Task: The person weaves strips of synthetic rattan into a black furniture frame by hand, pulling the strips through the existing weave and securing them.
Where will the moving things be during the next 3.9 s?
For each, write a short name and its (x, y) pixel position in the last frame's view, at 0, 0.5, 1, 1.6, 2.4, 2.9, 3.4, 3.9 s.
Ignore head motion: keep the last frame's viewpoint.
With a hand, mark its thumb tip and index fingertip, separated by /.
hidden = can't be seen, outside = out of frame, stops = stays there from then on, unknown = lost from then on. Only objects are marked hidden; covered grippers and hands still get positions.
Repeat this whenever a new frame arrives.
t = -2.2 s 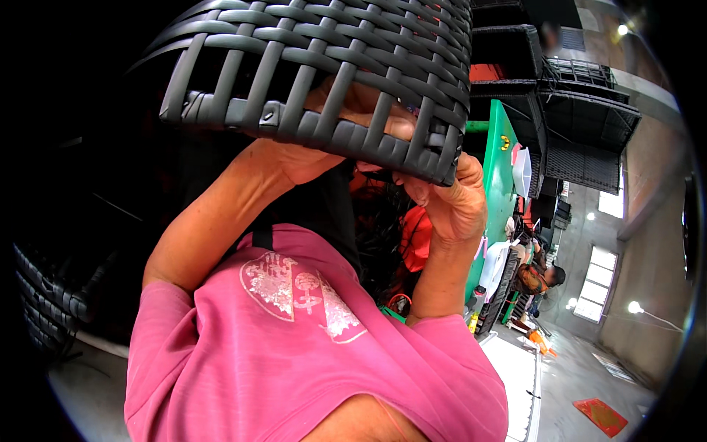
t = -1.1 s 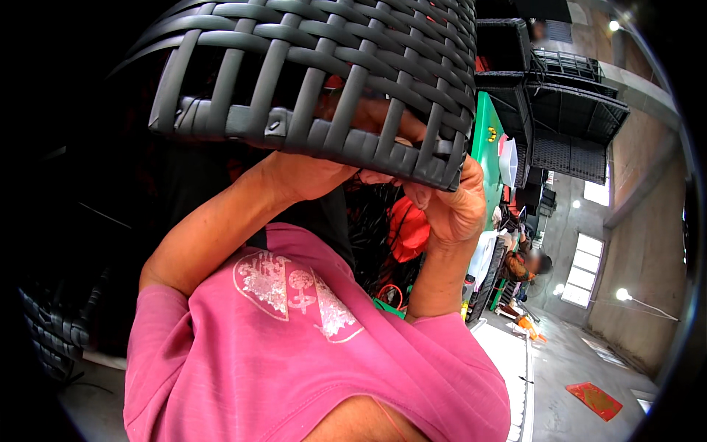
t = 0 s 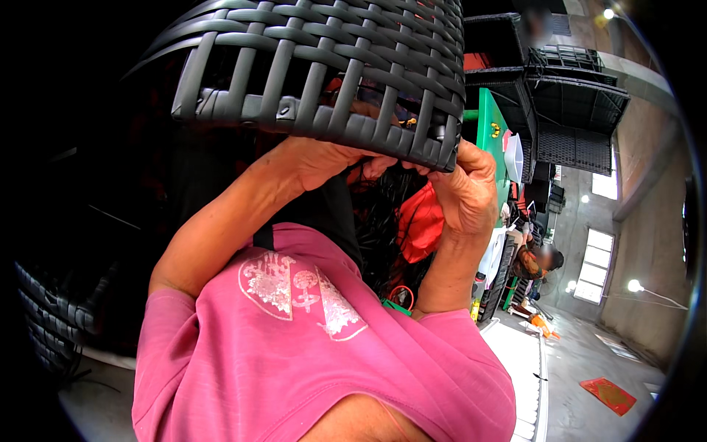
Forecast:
black synthetic rattan strip: hidden (385, 191) (380, 175) hidden hidden (423, 129) (405, 123) hidden
left hand: (400, 144)/(401, 153) (366, 219)/(380, 221) (347, 156)/(355, 154) (382, 123)/(396, 117) (376, 127)/(389, 115) (382, 122)/(396, 109) (375, 114)/(385, 86) (377, 92)/(391, 75)
right hand: (442, 167)/(425, 145) (458, 165)/(434, 137) (448, 169)/(430, 144) (448, 165)/(428, 149) (443, 134)/(429, 105) (436, 131)/(413, 118) (422, 130)/(414, 112) (423, 134)/(404, 139)

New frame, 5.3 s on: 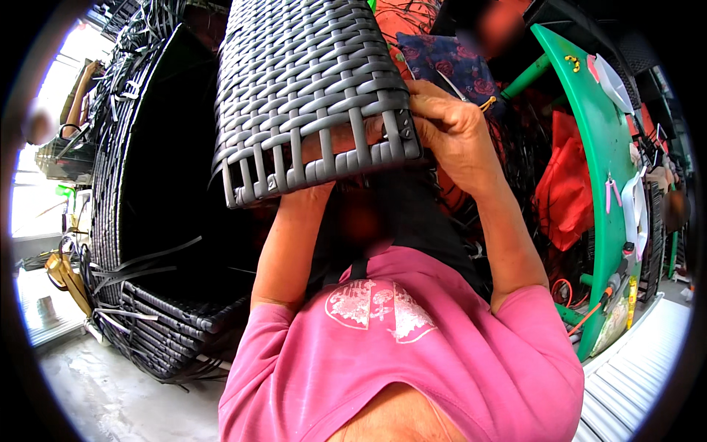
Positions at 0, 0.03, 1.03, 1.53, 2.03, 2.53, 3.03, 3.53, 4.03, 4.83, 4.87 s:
black synthetic rattan strip: hidden hidden (451, 125) (477, 176) (541, 183) (581, 184) (527, 139) (461, 29) (488, 177) (423, 147) (428, 149)
left hand: (387, 124)/(380, 94) (390, 122)/(383, 92) (373, 161)/(372, 167) (339, 206)/(340, 210) (528, 169)/(500, 175) (513, 172)/(483, 185) (539, 192)/(518, 178) (509, 50)/(493, 74) (496, 189)/(485, 223) (473, 195)/(492, 213) (480, 198)/(496, 215)
right hand: (398, 123)/(387, 102) (399, 120)/(387, 101) (485, 130)/(480, 117) (530, 208)/(531, 195) (605, 211)/(585, 202) (681, 241)/(679, 226) (501, 196)/(511, 182) (499, 240)/(504, 226) (525, 147)/(479, 140) (539, 167)/(519, 148) (528, 164)/(508, 144)

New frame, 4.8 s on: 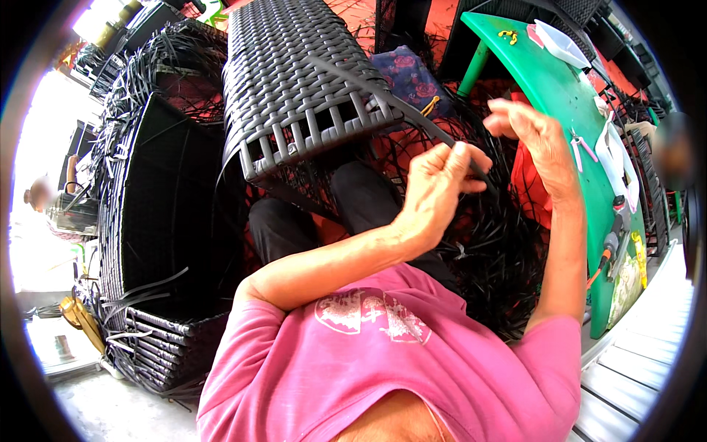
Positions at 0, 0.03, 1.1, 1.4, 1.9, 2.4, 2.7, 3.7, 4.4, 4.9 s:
black synthetic rattan strip: (414, 115) (418, 118) (412, 96) (413, 97) (415, 105) (408, 115) (399, 124) (403, 108) (399, 103) (401, 94)
left hand: (464, 142)/(485, 161) (470, 147)/(490, 165) (368, 112)/(371, 99) (372, 110)/(374, 99) (364, 109)/(372, 97) (364, 116)/(373, 104) (368, 120)/(372, 106) (367, 117)/(372, 104) (366, 118)/(369, 101) (372, 120)/(373, 105)
right hand: (511, 110)/(493, 109) (499, 105)/(481, 103) (436, 93)/(444, 102) (435, 93)/(446, 104) (434, 102)/(445, 111) (435, 108)/(443, 117) (417, 123)/(423, 134) (415, 102)/(432, 117) (407, 103)/(430, 114) (414, 88)/(433, 106)

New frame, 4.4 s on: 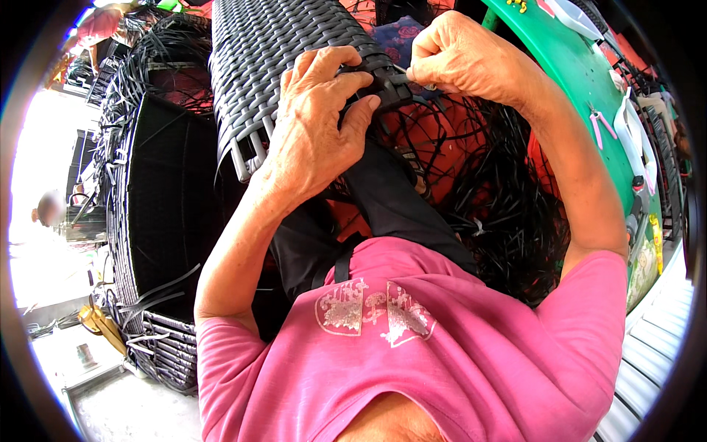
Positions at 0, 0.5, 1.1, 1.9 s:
black synthetic rattan strip: (400, 78) (401, 69) (386, 77) (380, 73)
left hand: (364, 98)/(366, 79) (371, 100)/(370, 84) (366, 101)/(365, 83) (375, 77)/(358, 81)
right hand: (409, 78)/(436, 89) (415, 62)/(438, 79) (394, 72)/(419, 79) (390, 72)/(407, 78)

